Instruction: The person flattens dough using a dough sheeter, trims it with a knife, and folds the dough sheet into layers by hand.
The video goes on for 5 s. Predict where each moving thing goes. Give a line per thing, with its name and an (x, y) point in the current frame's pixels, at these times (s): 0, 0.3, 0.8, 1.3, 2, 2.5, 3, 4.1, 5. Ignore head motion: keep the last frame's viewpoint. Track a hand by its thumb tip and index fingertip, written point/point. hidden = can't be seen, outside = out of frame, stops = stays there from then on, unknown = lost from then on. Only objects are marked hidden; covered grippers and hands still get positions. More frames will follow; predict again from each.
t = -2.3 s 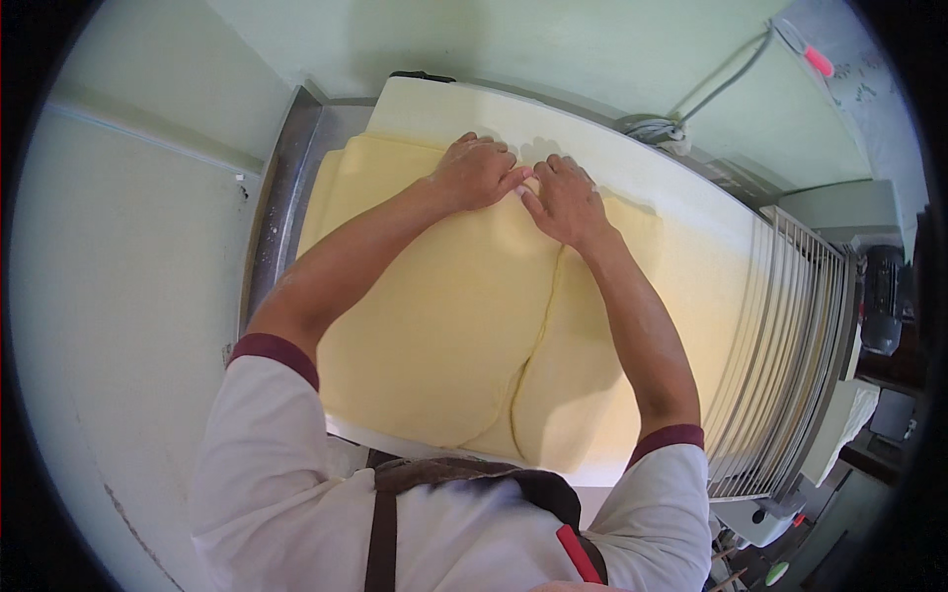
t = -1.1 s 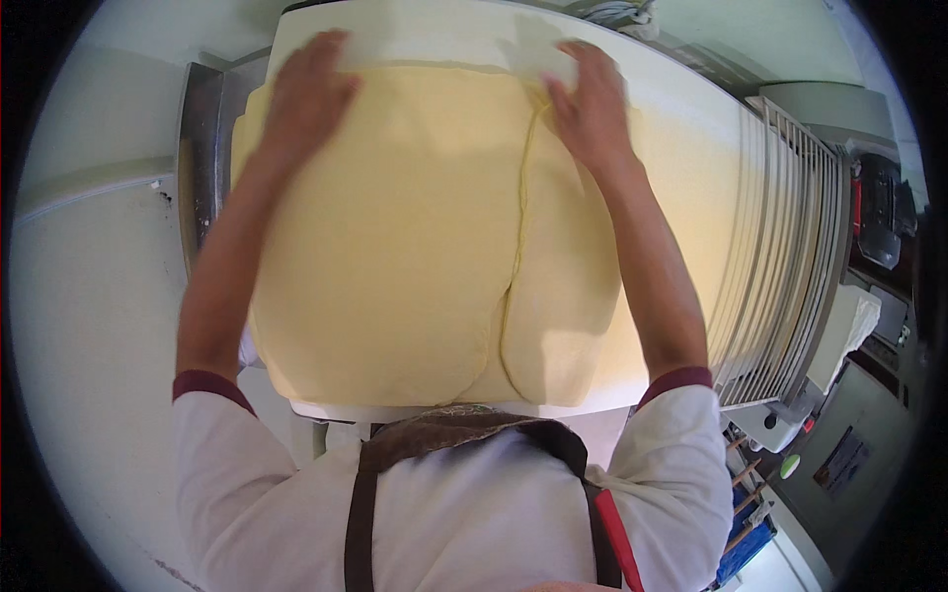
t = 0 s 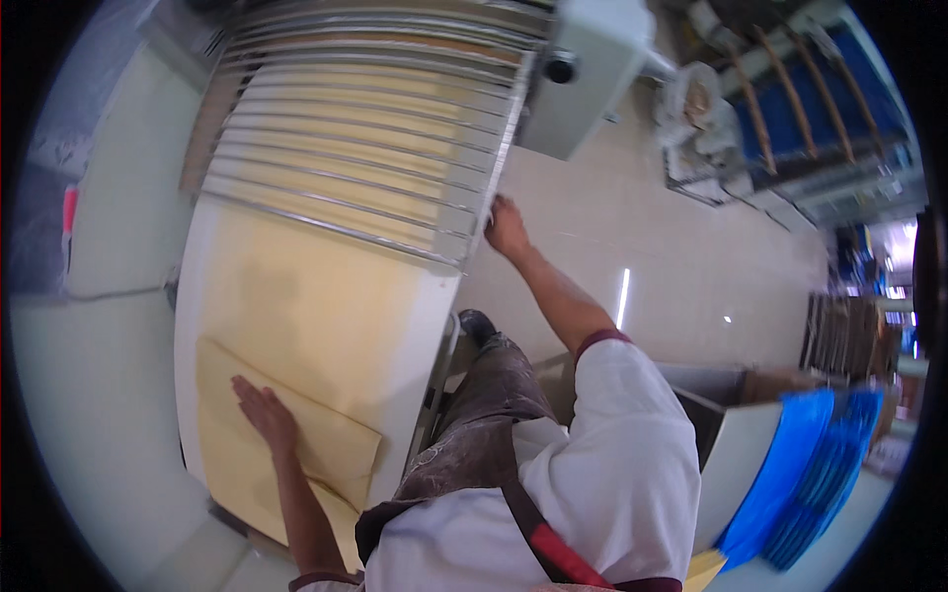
large yellow dough sheet: (281, 451) (281, 451) (281, 451) (281, 451) (288, 438) (283, 440) (291, 439) (296, 434) (299, 440)
orange-handled knife: hidden hidden hidden hidden (242, 320) (243, 349) (246, 366) (213, 368) (236, 384)
left hand: (270, 377)/(243, 366) (371, 430)/(330, 421) (296, 446)/(272, 454) (232, 375)/(210, 378) (224, 376)/(215, 358) (206, 394)/(213, 393) (233, 389)/(214, 384) (217, 382)/(221, 387) (213, 387)/(218, 395)
right hand: (498, 216)/(498, 202) (495, 177)/(495, 173) (514, 218)/(511, 227) (487, 172)/(485, 157) (247, 360)/(246, 344) (242, 376)/(240, 367) (243, 385)/(245, 382) (214, 365)/(214, 361) (239, 381)/(239, 382)

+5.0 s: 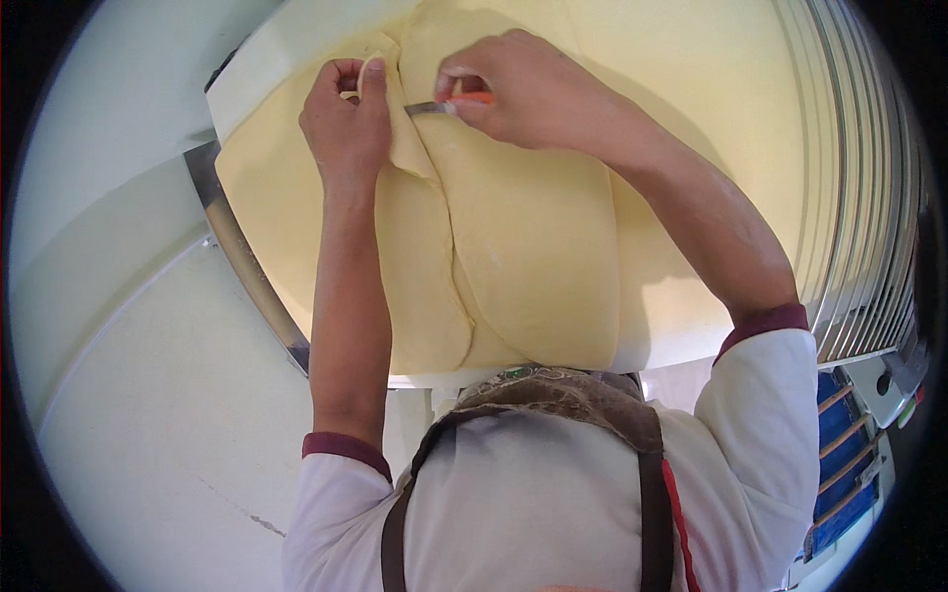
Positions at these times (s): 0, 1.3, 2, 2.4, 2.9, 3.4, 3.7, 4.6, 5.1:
large yellow dough sheet: (422, 215) (422, 215) (422, 215) (422, 215) (422, 215) (422, 215) (422, 215) (407, 254) (398, 266)
orange-handled knife: (452, 102) (513, 75) stops
small dough strip: (400, 126) (451, 322) (485, 310) (480, 304) (478, 308) (483, 306) (480, 300) (474, 304) (471, 316)
left hand: (377, 57)/(367, 71) (457, 390)/(424, 338) (496, 338)/(464, 294) (497, 337)/(461, 292) (491, 341)/(454, 295) (497, 338)/(459, 284) (496, 333)/(458, 282) (457, 296)/(438, 270) (436, 308)/(421, 285)
right hand: (464, 103)/(455, 100) (444, 268)/(436, 248) (468, 286)/(459, 266) (466, 277)/(457, 261) (461, 263)/(453, 256) (466, 251)/(462, 243) (461, 247)/(459, 237) (477, 246)/(449, 235) (484, 281)/(460, 268)

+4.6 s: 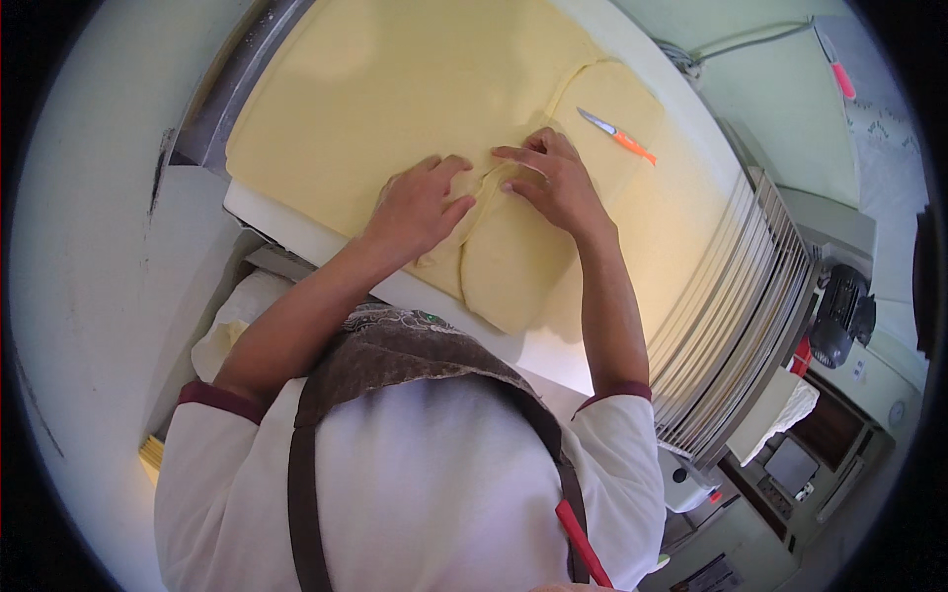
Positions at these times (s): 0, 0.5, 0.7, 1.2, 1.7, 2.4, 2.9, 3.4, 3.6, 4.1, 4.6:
large yellow dough sheet: (444, 141) (457, 137) (451, 146) (443, 143) (443, 143) (443, 143) (438, 139) (436, 142) (464, 131) stops
orange-handled knife: (616, 135) (616, 135) (616, 135) (616, 135) (616, 135) (616, 135) (616, 135) (616, 135) (616, 135) (621, 136) (639, 271)
small dough strip: (468, 215) (459, 221) (457, 233) (446, 228) (458, 241) (445, 240) (437, 242) (436, 244) (452, 237) stops
left hand: (469, 196)/(475, 168) (440, 191)/(452, 165) (435, 248)/(452, 218) (438, 244)/(452, 197) (448, 268)/(456, 218) (428, 254)/(421, 232) (411, 252)/(400, 239) (402, 260)/(403, 245) (426, 279)/(445, 231) (475, 252)/(496, 194) (495, 178)/(516, 135)
right hand: (512, 181)/(507, 157) (495, 204)/(495, 181) (477, 232)/(471, 205) (486, 224)/(479, 201) (498, 232)/(476, 207) (469, 250)/(459, 229) (443, 259)/(442, 237) (438, 242)/(450, 230) (492, 229)/(504, 213) (625, 156)/(644, 134) (625, 300)/(629, 290)

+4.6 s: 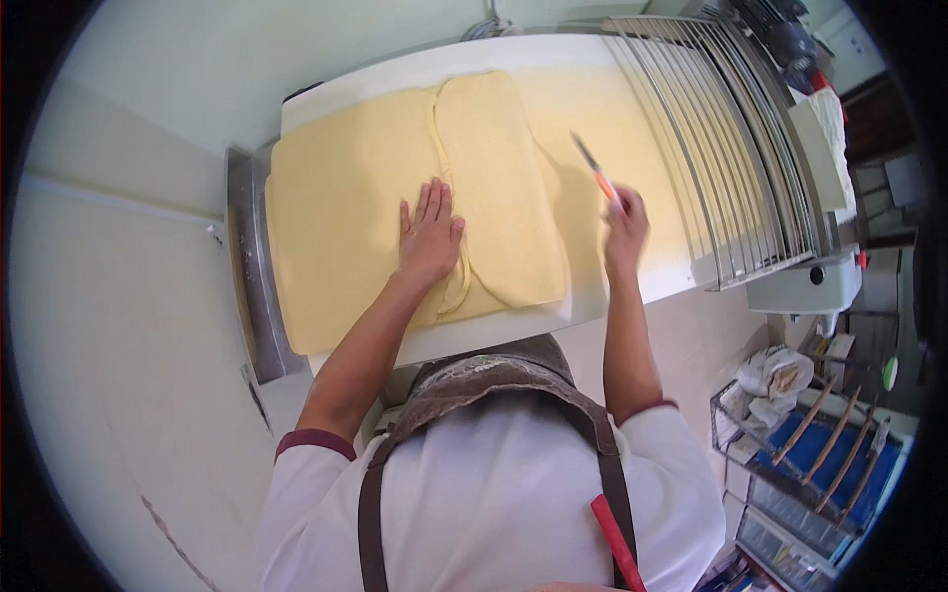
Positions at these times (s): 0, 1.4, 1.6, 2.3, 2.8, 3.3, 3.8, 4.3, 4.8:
large yellow dough sheet: (415, 207) (415, 207) (415, 207) (415, 207) (415, 207) (421, 214) (432, 215) (456, 203) (480, 206)
left hand: (457, 221)/(441, 186) (428, 189)/(393, 169) (432, 213)/(395, 193) (403, 262)/(363, 242) (396, 232)/(363, 199) (278, 185)/(280, 174) (262, 306)/(280, 305) (279, 138)/(278, 141) (412, 91)/(402, 81)
right hand: (614, 201)/(612, 192) (757, 381)/(757, 382) (868, 310)/(874, 301) (853, 249)/(855, 238) (863, 265)/(873, 253) (759, 248)/(778, 226) (286, 326)/(277, 294) (364, 301)/(360, 259) (467, 301)/(468, 274)

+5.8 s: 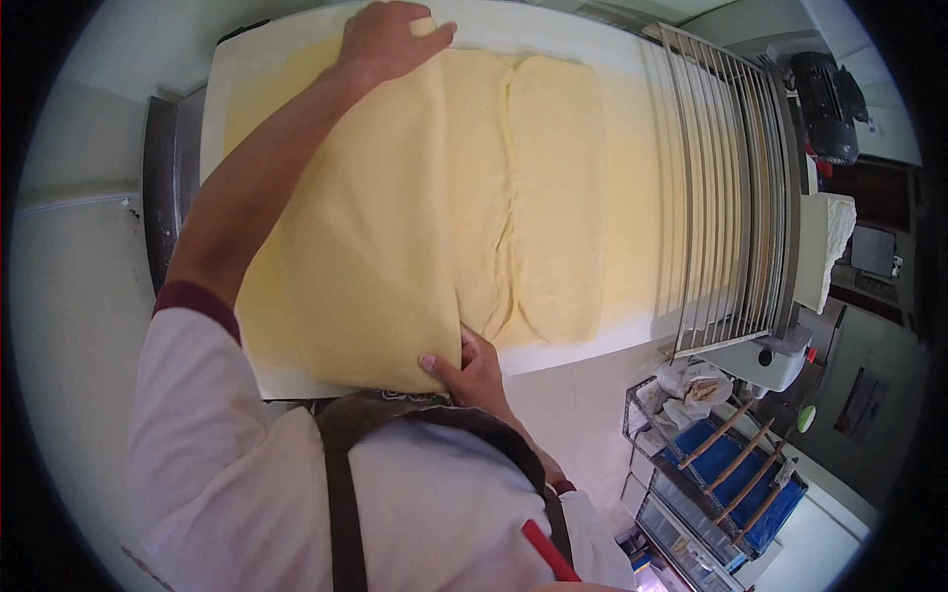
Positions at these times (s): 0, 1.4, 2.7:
large yellow dough sheet: (444, 215) (494, 197) (494, 197)
left hand: (450, 30)/(418, 20) (605, 280)/(588, 225) (416, 208)/(402, 149)
right hand: (425, 352)/(427, 319) (842, 254)/(842, 245) (599, 377)/(608, 361)

